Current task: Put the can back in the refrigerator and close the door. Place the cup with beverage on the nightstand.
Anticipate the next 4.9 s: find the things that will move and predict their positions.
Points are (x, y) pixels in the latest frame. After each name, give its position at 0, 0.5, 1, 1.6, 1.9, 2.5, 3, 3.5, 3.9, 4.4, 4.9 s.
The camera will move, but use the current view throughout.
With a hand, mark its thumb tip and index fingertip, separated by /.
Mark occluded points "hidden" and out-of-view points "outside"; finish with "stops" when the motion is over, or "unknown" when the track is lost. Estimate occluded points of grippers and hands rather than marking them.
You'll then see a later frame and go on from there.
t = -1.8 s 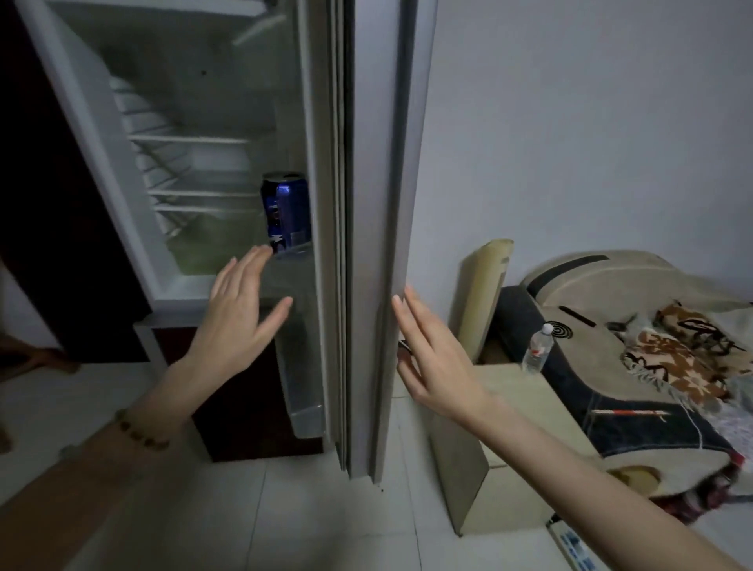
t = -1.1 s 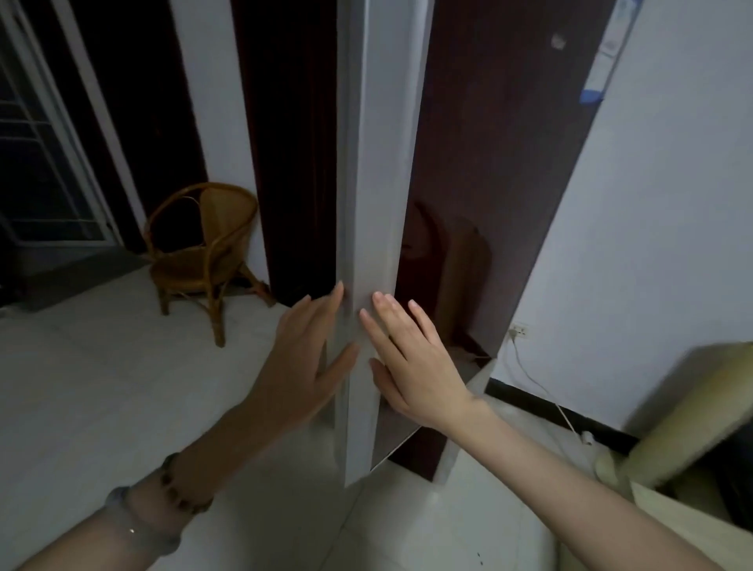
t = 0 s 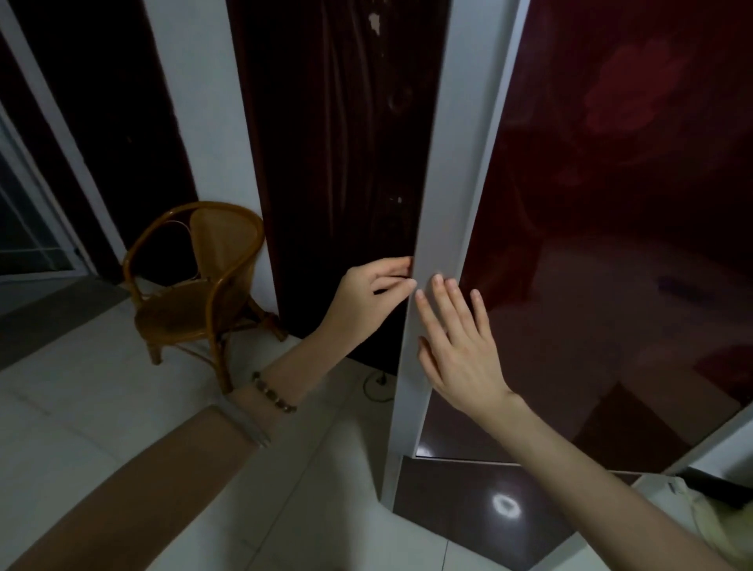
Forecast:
dark red upper refrigerator door: (594, 230) (526, 166) (498, 154) (462, 169) (462, 169) (462, 169) hidden hidden hidden hidden hidden
left hand: (410, 283)/(418, 252) (410, 225)/(420, 219) (415, 210)/(429, 208) (392, 242)/(418, 211) (403, 312)/(445, 296) outside unknown
right hand: (428, 335)/(424, 287) (424, 283)/(428, 237) (431, 266)/(435, 228) (414, 269)/(442, 240) (419, 332)/(469, 313) unknown

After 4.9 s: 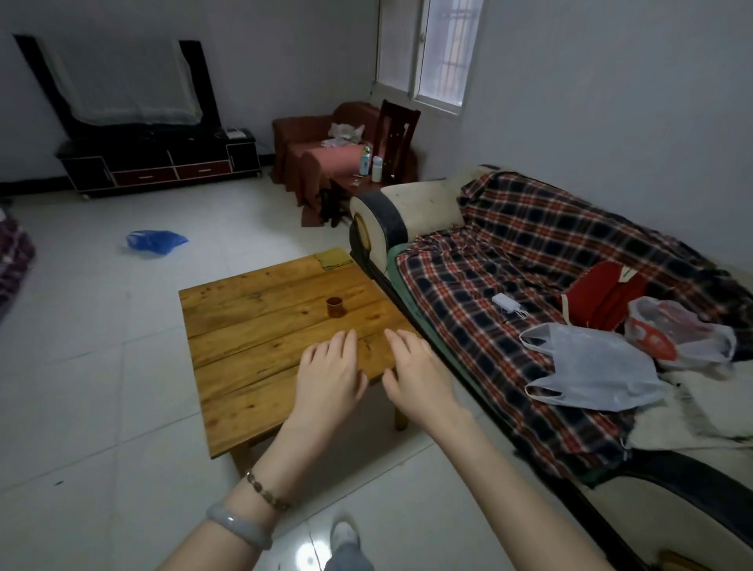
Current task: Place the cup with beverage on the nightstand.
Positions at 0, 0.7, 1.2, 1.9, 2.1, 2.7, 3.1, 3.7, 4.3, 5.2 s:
clear plastic cup of brown beverage: (335, 306) (335, 306) (335, 306) (334, 307) (334, 306) (315, 265) (281, 234) (152, 294) outside hidden
left hand: (359, 383)/(347, 343) (339, 272)/(329, 249) (338, 273)/(318, 262) (340, 308)/(322, 300) (343, 304)/(329, 298) (326, 267)/(310, 257) (296, 235)/(276, 223) (179, 288)/(137, 283) outside unknown
right hand: (387, 362)/(388, 322) (355, 246)/(353, 226) (353, 263)/(348, 246) (345, 306)/(341, 297) (341, 303)/(337, 296) (325, 261)/(318, 255) (292, 228)/(282, 221) (176, 280)/(143, 277) outside unknown

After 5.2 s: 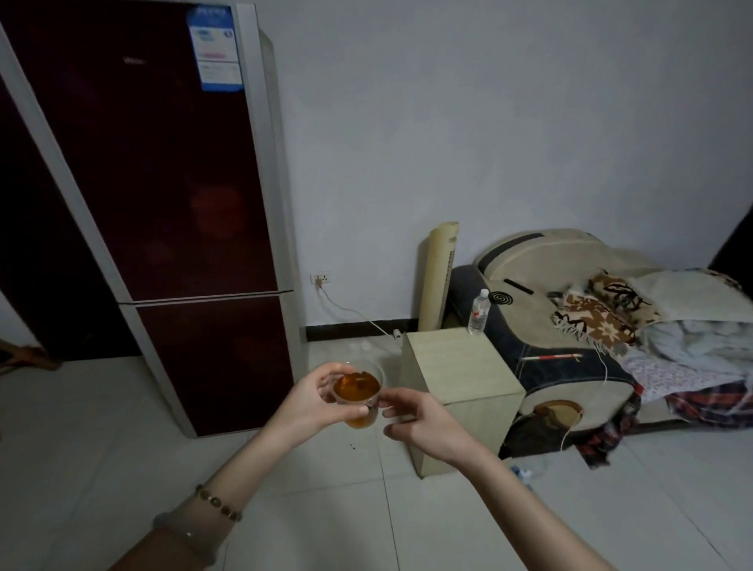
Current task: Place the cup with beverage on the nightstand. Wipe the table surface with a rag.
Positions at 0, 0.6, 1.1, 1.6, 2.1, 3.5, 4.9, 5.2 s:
clear plastic cup of brown beverage: (356, 392) (360, 277) (395, 255) (449, 259) (468, 279) (462, 345) (457, 277) hidden
left hand: (365, 412)/(359, 375) (363, 301)/(366, 278) (397, 275)/(407, 265) (445, 278)/(457, 267) (461, 297)/(474, 287) (454, 360)/(468, 348) (492, 288)/(519, 276) (501, 309)/(535, 299)
right hand: (386, 429)/(373, 392) (385, 311)/(376, 294) (412, 293)/(408, 278) (458, 291)/(457, 280) (472, 309)/(473, 300) (458, 369)/(463, 361) (492, 297)/(514, 295) (497, 320)/(528, 316)

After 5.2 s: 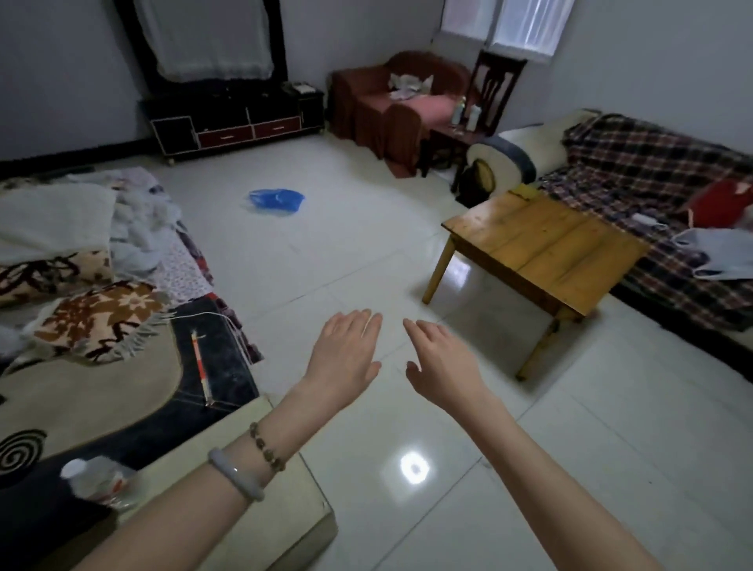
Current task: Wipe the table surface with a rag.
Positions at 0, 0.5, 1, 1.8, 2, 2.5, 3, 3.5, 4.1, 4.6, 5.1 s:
left hand: (384, 354)/(379, 302) (641, 332)/(661, 286) (743, 337)/outside outside outside (745, 203)/(740, 178) (679, 170)/(672, 151) (631, 152)/(622, 137) (595, 165)/(584, 153) (553, 182)/(543, 173) (530, 204)/(525, 197)
right hand: (409, 358)/(406, 314) (683, 357)/(692, 312) outside outside outside outside (713, 156)/(709, 142) (666, 143)/(661, 132) (614, 150)/(607, 141) (565, 169)/(558, 162) (533, 196)/(526, 189)

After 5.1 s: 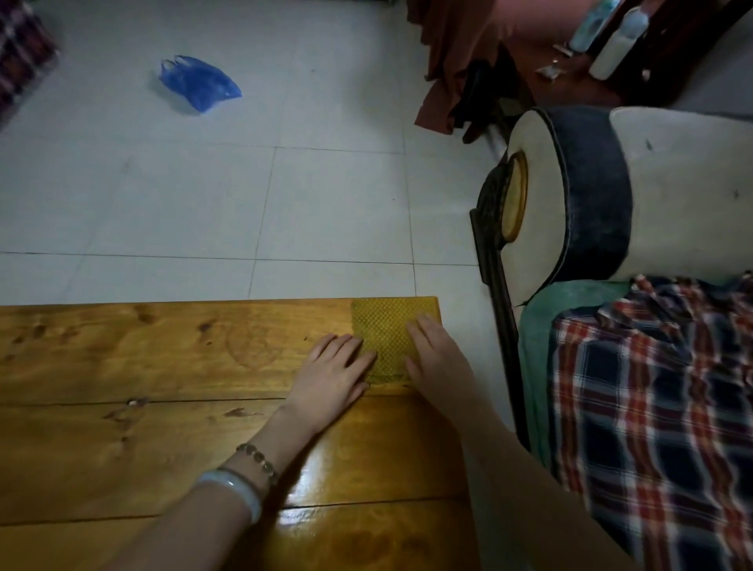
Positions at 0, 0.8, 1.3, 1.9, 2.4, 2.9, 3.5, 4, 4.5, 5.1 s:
yellow-green rag: (393, 337) (373, 361) (334, 557) outside outside outside outside outside outside outside
left hand: (362, 390)/(367, 356) (357, 364)/(358, 346) outside outside outside outside outside outside outside outside
right hand: (408, 365)/(411, 330) (365, 368)/(364, 331) outside/(334, 511) outside outside outside/(282, 570) outside outside outside outside

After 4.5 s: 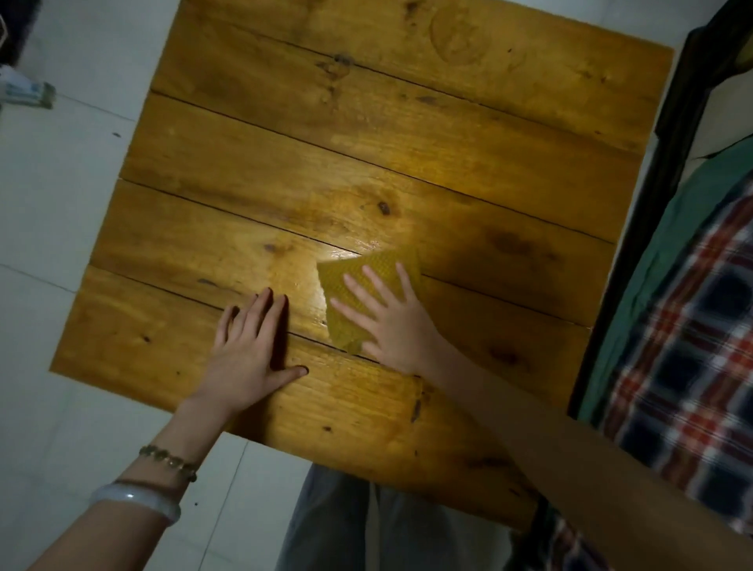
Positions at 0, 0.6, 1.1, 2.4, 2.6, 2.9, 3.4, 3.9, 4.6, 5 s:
yellow-green rag: (372, 300) (367, 273) (479, 316) (472, 244) (384, 210) (397, 294) (328, 314) (455, 265) (390, 349) (400, 342)
left hand: (308, 369)/(280, 298) (302, 385)/(277, 314) (297, 381)/(274, 305) (313, 380)/(290, 305) (307, 397)/(269, 311) (301, 406)/(268, 316) (290, 408)/(257, 328) (308, 388)/(284, 318) (358, 304)/(359, 287) (365, 297)/(360, 287)
right hand: (362, 346)/(337, 298) (347, 317)/(330, 269) (450, 345)/(438, 292) (440, 266)/(447, 222) (350, 234)/(350, 190) (389, 331)/(361, 289) (315, 352)/(292, 311) (419, 281)/(422, 240) (442, 331)/(451, 317) (450, 315)/(453, 309)

